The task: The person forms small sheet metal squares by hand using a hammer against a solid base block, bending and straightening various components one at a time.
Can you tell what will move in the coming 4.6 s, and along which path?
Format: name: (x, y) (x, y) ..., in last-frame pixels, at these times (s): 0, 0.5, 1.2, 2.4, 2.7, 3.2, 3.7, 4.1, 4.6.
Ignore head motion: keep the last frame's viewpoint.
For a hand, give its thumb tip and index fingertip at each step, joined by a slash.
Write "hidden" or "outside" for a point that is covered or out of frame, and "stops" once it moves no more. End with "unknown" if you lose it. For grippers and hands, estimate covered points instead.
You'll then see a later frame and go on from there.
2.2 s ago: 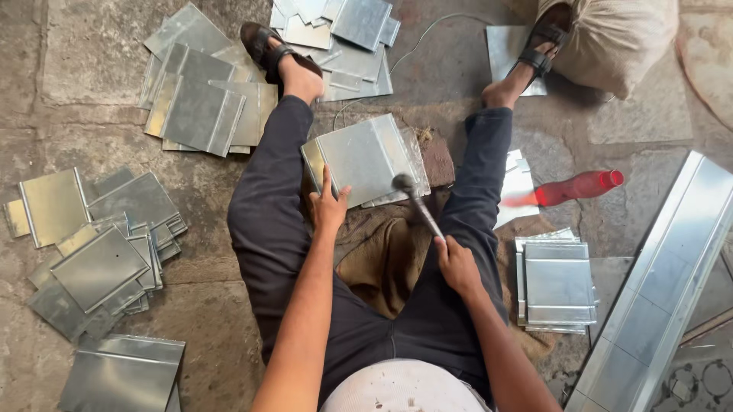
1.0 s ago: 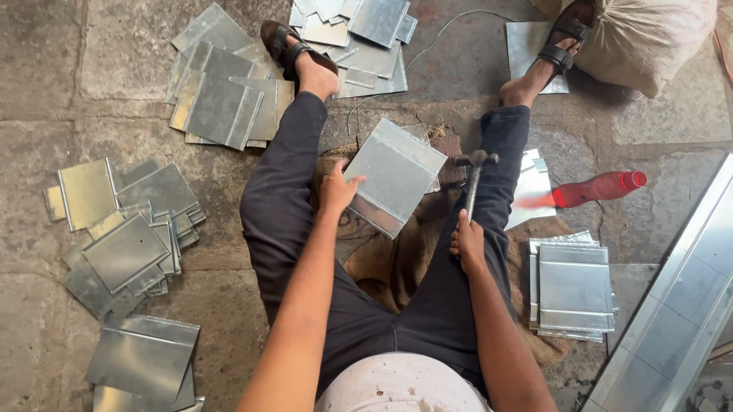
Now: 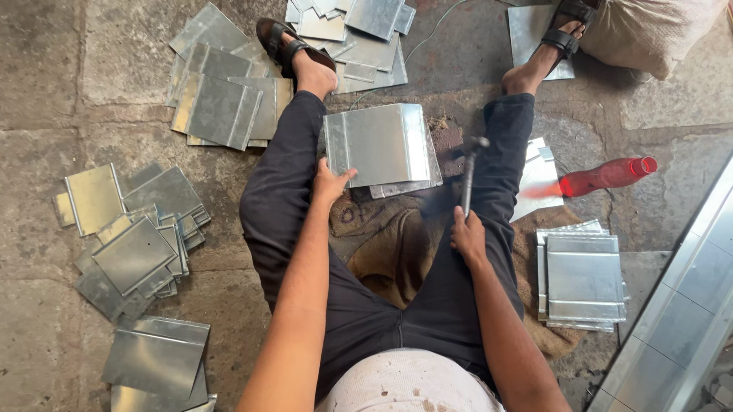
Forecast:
ball-peen hammer: (468, 177) (466, 180) (450, 186) (470, 188) (590, 144) (439, 170) (570, 272) (602, 146) (448, 163)
ridged sheet metal square: (377, 145) (372, 153) (370, 146) (377, 156) (378, 159) (381, 153) (383, 165) (387, 173) (391, 174)
left hand: (360, 166)/(325, 149) (363, 178)/(320, 159) (360, 172)/(312, 152) (368, 179)/(319, 158) (370, 186)/(327, 152) (374, 186)/(339, 145) (376, 195)/(343, 156) (378, 205)/(351, 163) (381, 206)/(355, 163)
right hand: (457, 206)/(456, 219) (470, 216)/(456, 235) (461, 229)/(452, 253) (462, 211)/(451, 226) (547, 203)/(519, 226) (452, 213)/(449, 234) (517, 259)/(490, 225) (566, 214)/(526, 233) (461, 206)/(457, 224)

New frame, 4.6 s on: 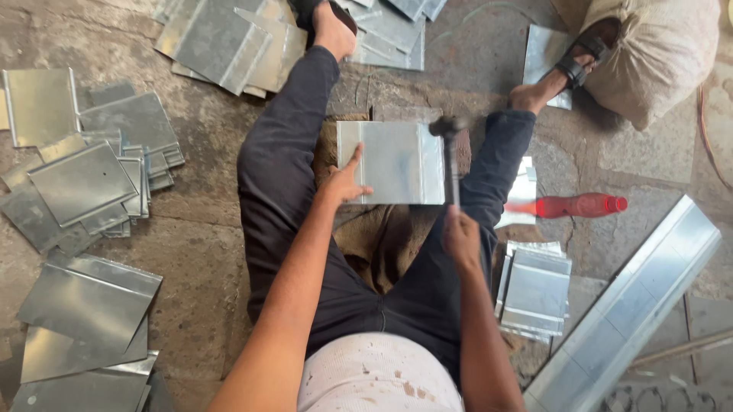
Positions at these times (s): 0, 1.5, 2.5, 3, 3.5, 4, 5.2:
ball-peen hammer: (451, 166) (491, 136) (586, 219) (497, 166) (470, 174) (465, 192) (447, 172)
ridged sheet metal square: (391, 162) (385, 169) (384, 151) (383, 146) (381, 143) (379, 139) (366, 137)
left hand: (373, 192)/(357, 143) (373, 196)/(354, 149) (374, 177)/(350, 135) (371, 172)/(350, 134) (369, 166)/(349, 129) (364, 161)/(341, 126) (329, 140)/(324, 131)
right hand: (455, 210)/(444, 225) (483, 202)/(469, 214) (507, 228)/(482, 220) (478, 218)/(460, 225) (459, 224)/(446, 239) (457, 241)/(443, 254) (424, 196)/(426, 206)

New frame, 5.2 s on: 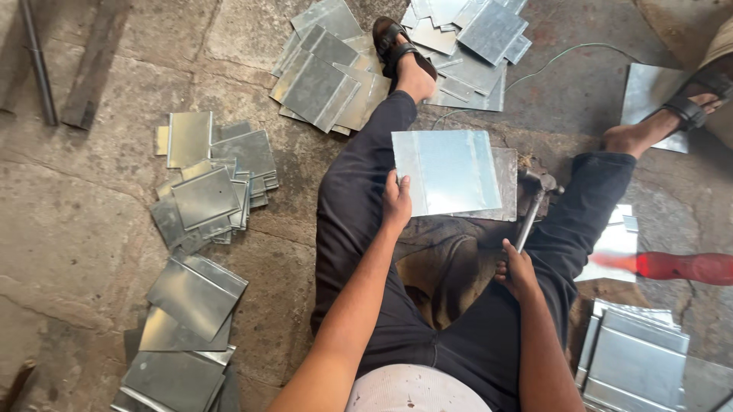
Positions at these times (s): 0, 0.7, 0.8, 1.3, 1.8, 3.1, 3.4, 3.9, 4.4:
ridged sheet metal square: (444, 173) (304, 93) (283, 56) (316, 61) stops
ridged sheet metal square: (637, 366) (637, 366) (637, 366) (637, 366) (637, 366) (649, 371) (668, 358) (634, 260) (478, 208)
left hand: (407, 173)/(403, 166) (273, 146)/(265, 135) (268, 103)/(240, 112) (431, 218)/(432, 204) (418, 209)/(421, 204) (421, 223)/(422, 215) (434, 231)/(436, 222) (437, 218)/(440, 216) (436, 209)/(428, 193)
right hand: (504, 237)/(505, 248) (527, 248)/(543, 234) (524, 248)/(538, 237) (557, 254)/(576, 247) (614, 400)/outside (609, 378)/(591, 379) (642, 357)/(650, 353) (598, 288)/(599, 293) (429, 250)/(437, 233)

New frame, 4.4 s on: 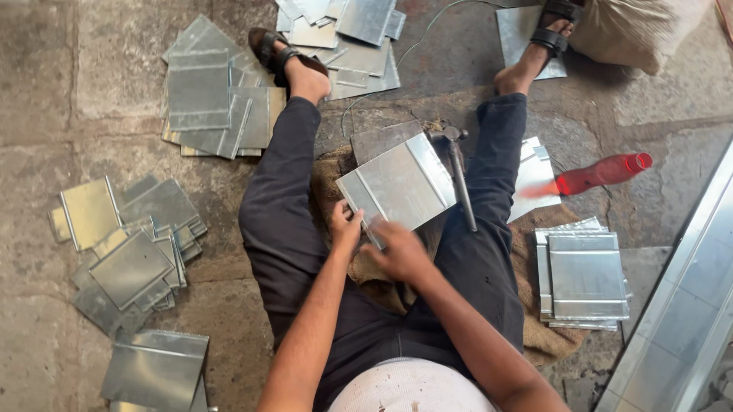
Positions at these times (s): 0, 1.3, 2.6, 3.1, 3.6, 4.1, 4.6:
ball-peen hammer: (460, 177) (486, 179) (453, 176) (438, 155) (438, 136) (440, 201) (652, 252)
ridged sheet metal square: (399, 190) (364, 156) (368, 167) (369, 170) (368, 172) (362, 147) (363, 149)
left hand: (364, 203)/(353, 191) (352, 171)/(306, 150) (351, 182)/(309, 161) (353, 188)/(310, 169) (353, 190)/(312, 175) (345, 163)/(315, 159) (346, 168)/(316, 163)
right hand: (367, 246)/(370, 227) (467, 214)/(471, 212) (453, 199)/(458, 175) (442, 172)/(444, 147) (438, 153)/(442, 132) (437, 224)/(444, 204) (582, 267)/(545, 232)

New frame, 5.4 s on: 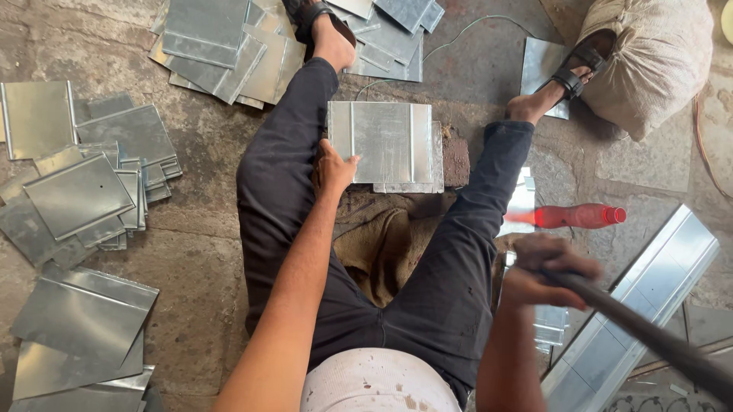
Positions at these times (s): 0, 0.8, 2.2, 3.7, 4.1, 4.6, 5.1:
ball-peen hammer: (641, 328) (481, 214) (473, 208) (423, 199) (648, 268) (480, 167) (427, 184)
ridged sheet metal square: (379, 142) (379, 148) (378, 163) (380, 171) stops
left hand: (357, 157)/(328, 143) (356, 160)/(323, 143) (354, 178)/(328, 165) (357, 185)/(327, 170) stops
right hand: (560, 301)/(539, 261) (462, 247)/(454, 246) (456, 244)/(444, 247) (434, 229)/(432, 241) (556, 280)/(522, 251) (477, 223)/(460, 233) (446, 214)/(438, 227)

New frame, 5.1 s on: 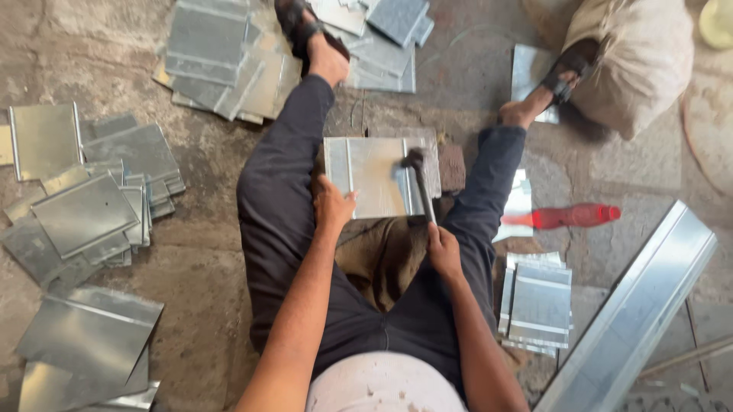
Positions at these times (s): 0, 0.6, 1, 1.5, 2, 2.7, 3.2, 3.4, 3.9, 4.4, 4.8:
ball-peen hammer: (423, 189) (479, 180) (614, 157) (431, 163) (472, 166) (471, 171) (578, 175) (638, 284) (434, 164) (484, 181) (555, 174)
ridged sheet metal square: (376, 177) (376, 179) (376, 178) (377, 177) (377, 179) (375, 179) (376, 162) (373, 149) stops
left hand: (355, 192)/(324, 177) (354, 196)/(325, 183) (355, 195)/(321, 177) (355, 194)/(319, 175) (355, 195)/(322, 177) (353, 195)/(319, 176) (350, 176)/(326, 165) (350, 164)/(325, 154) stops
right hand: (443, 217)/(435, 231) (459, 218)/(449, 227) (556, 219)/(525, 219) (446, 207)/(442, 222) (453, 202)/(446, 213) (451, 197)/(441, 205) (527, 244)/(499, 231) (571, 293)/(539, 254) (440, 201)/(431, 213) (457, 218)/(450, 220) (514, 231)/(492, 231)

